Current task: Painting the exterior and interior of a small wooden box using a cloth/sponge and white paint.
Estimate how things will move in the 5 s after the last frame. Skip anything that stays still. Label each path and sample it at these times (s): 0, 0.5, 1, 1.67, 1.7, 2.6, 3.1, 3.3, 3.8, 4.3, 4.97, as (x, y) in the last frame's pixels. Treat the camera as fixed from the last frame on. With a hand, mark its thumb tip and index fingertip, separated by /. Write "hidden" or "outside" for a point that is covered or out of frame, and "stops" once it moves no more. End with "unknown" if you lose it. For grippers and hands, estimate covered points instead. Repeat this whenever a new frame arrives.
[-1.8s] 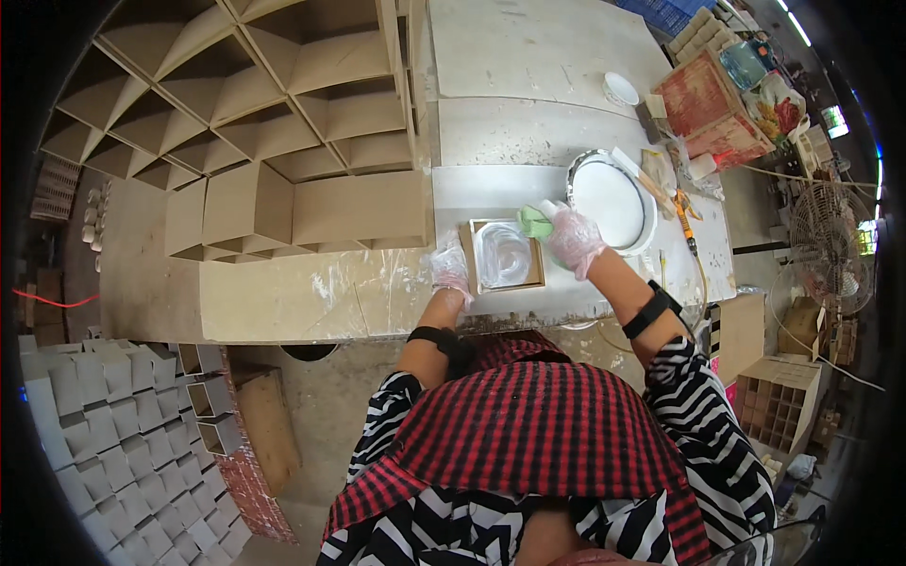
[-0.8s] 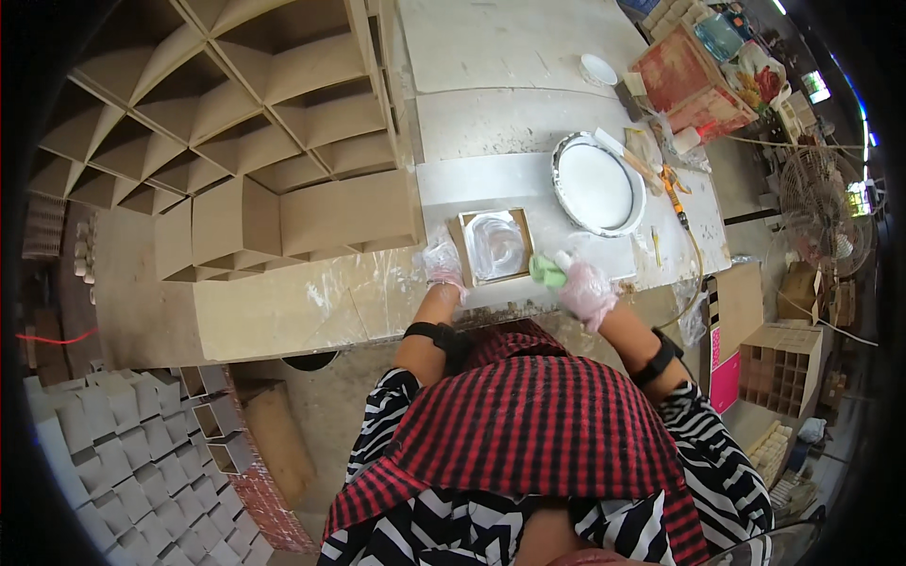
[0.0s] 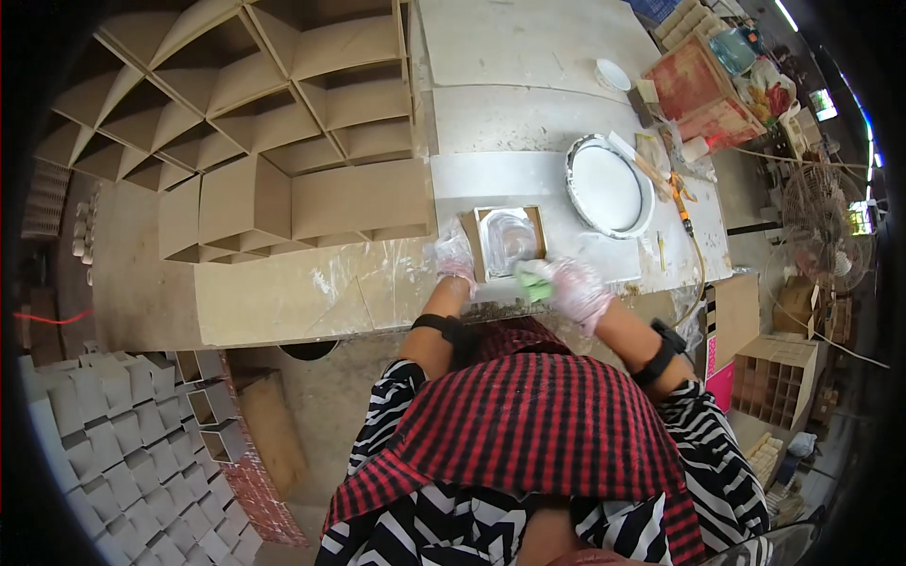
green cloth: (534, 284) (509, 272) (510, 277) (542, 262) (542, 262) (543, 261) (524, 262) (508, 258) (500, 229) (491, 219) (519, 217)
right hand: (533, 284)/(519, 269) (521, 277)/(498, 262) (533, 272)/(501, 273) (567, 241)/(559, 232) (563, 242)/(559, 234) (561, 261)/(556, 258) (540, 271)/(520, 259) (517, 256)/(505, 247) (505, 221)/(496, 212) (504, 218)/(496, 204) (528, 218)/(524, 203)

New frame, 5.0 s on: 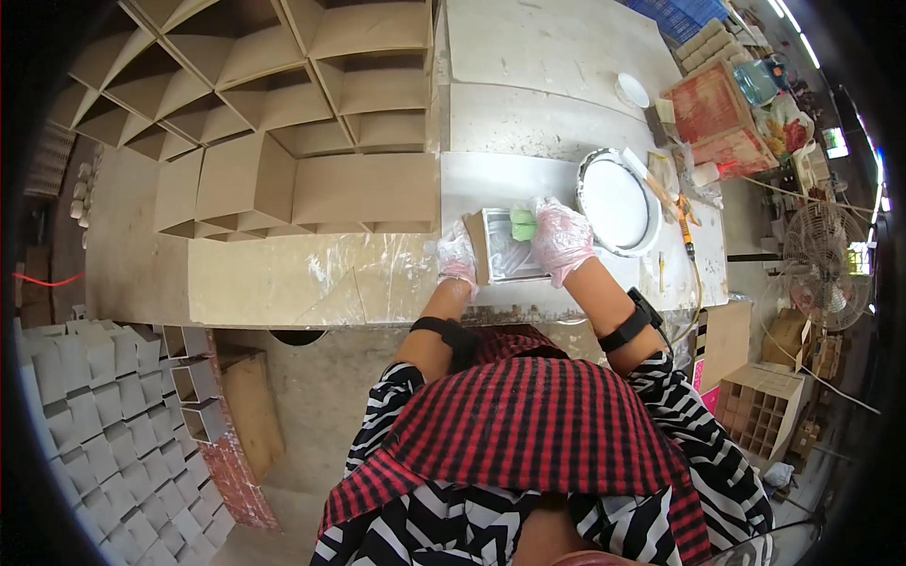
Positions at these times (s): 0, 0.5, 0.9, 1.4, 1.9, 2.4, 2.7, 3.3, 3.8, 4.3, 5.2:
small wooden box: (505, 246) (509, 244) (523, 242) (527, 246) (527, 245) (528, 247) (523, 251) (527, 252) (535, 255) (522, 259) (504, 265)
green cloth: (522, 224) (541, 218) (565, 257) (565, 253) (563, 243) (567, 241) (574, 263) (567, 260) (574, 273) (565, 292) (530, 301)
left hand: (462, 218)/(474, 219) (464, 210)/(472, 217) (517, 204)/(498, 201) (523, 207)/(501, 200) (509, 206)/(491, 200) (508, 206)/(487, 199) (507, 208)/(492, 202) (517, 210)/(496, 203) (528, 211)/(504, 201) (501, 217)/(488, 208) (472, 218)/(470, 209)
right hand: (532, 226)/(528, 210) (554, 218)/(550, 207) (570, 252)/(563, 246) (571, 240)/(571, 246) (561, 245)/(566, 235) (571, 241)/(571, 228) (579, 267)/(573, 249) (577, 242)/(566, 255) (581, 258)/(572, 268) (567, 288)/(565, 282) (528, 303)/(523, 293)

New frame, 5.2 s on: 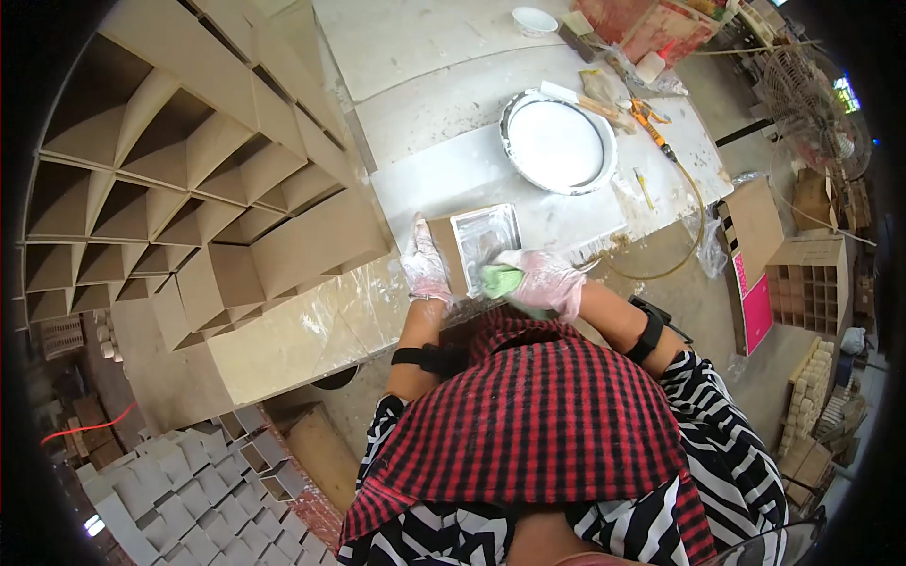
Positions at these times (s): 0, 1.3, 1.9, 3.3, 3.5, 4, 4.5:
green cloth: (500, 280) (521, 203) (492, 189) (530, 257) (493, 281) (450, 238) (453, 242)
left hand: (424, 221)/(423, 211) (404, 225)/(412, 222) (502, 279)/(488, 237) (475, 286)/(452, 237) (476, 286)/(454, 236) (494, 284)/(430, 235) (499, 276)/(446, 236)
right hand: (496, 284)/(492, 275) (519, 213)/(511, 193) (492, 195)/(490, 174) (526, 263)/(511, 253) (510, 267)/(493, 264) (469, 240)/(452, 225) (470, 255)/(453, 242)

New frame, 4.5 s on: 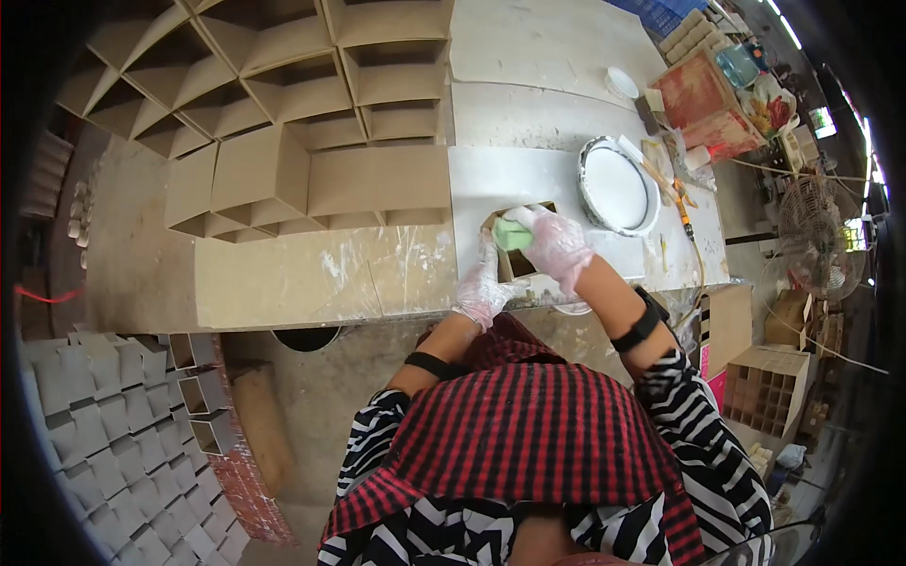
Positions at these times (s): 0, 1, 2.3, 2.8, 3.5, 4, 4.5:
small wooden box: (520, 246) (524, 246) (509, 239) (510, 237) (511, 229) (521, 248) hidden
green cloth: (511, 233) (493, 212) (565, 249) (527, 273) (594, 277) (584, 244) (526, 232)
left hand: (524, 283)/(488, 231) (509, 249)/(473, 219) (487, 247)/(466, 219) (494, 244)/(468, 218) (535, 268)/(528, 260) (481, 220)/(503, 218) unknown
right hand: (524, 251)/(511, 233) (511, 205)/(509, 197) (561, 258)/(562, 248) (543, 281)/(534, 268) (588, 274)/(592, 260) (574, 237)/(578, 218) (528, 233)/(517, 219)

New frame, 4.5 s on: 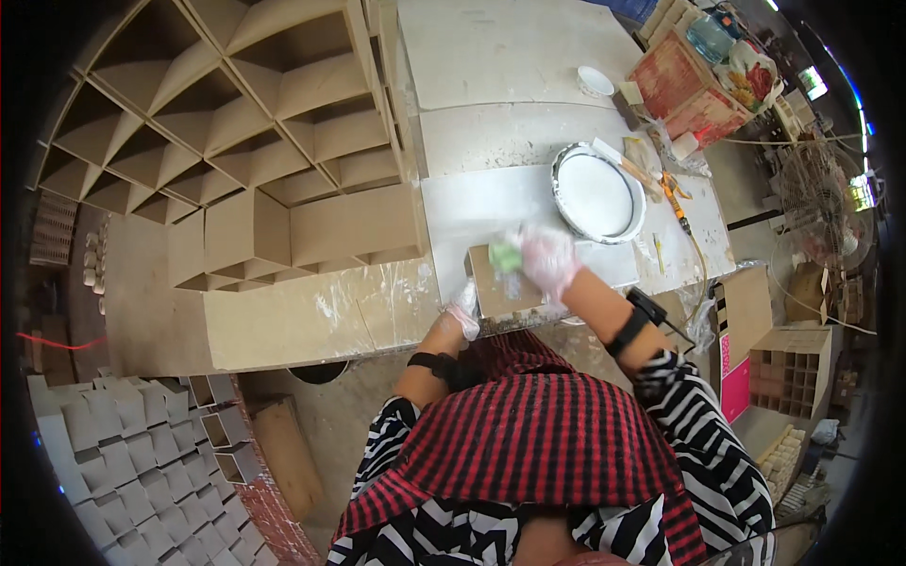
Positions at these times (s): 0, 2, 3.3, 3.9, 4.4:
green cloth: (505, 256) (484, 311) (512, 266) (502, 238) (510, 252)
right hand: (506, 257)/(495, 244) (486, 285)/(476, 272) (512, 259)/(507, 248) (497, 237)/(493, 228) (512, 255)/(505, 244)

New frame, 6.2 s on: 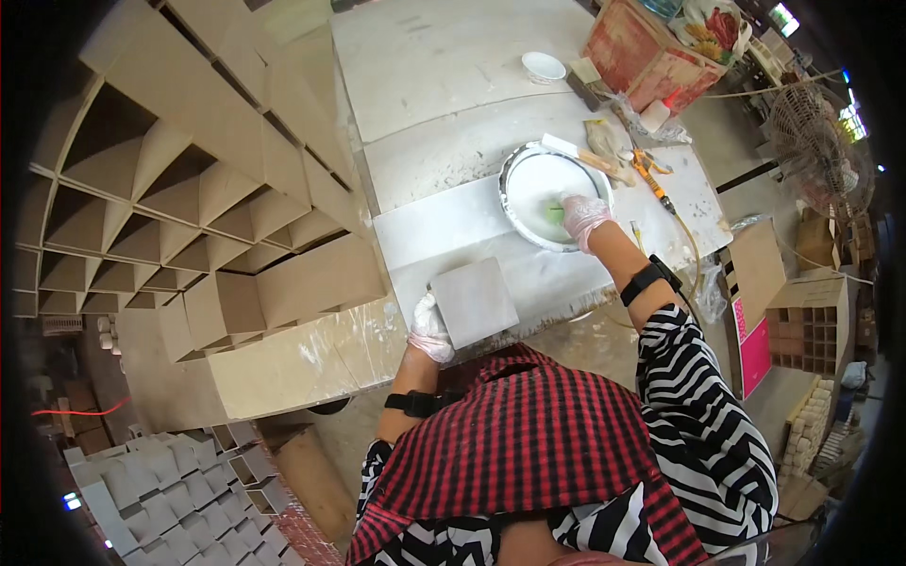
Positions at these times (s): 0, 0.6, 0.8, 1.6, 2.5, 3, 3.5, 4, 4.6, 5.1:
small wooden box: (473, 301) (468, 269) (485, 258) (463, 254) (393, 283) (400, 285) (381, 269) (382, 275) (364, 265) (368, 263)
green cloth: (556, 212) (575, 201) (548, 217) (427, 211) (443, 301) (423, 292) (411, 347) (391, 275) (442, 313) (424, 335)
left hand: (437, 283)/(455, 269) (431, 270)/(450, 253) (443, 257)/(467, 243) (421, 232)/(445, 217) (363, 268)/(387, 247) (369, 268)/(400, 248) (352, 265)/(386, 246) (347, 250)/(382, 230) (327, 254)/(355, 228) (340, 258)/(371, 228)
right hand: (564, 214)/(565, 204) (561, 194)/(551, 188) (536, 216)/(523, 201) (455, 236)/(424, 216) (443, 304)/(421, 277) (430, 292)/(412, 273) (419, 327)/(379, 331) (406, 273)/(369, 266) (452, 305)/(418, 298) (440, 317)/(408, 324)

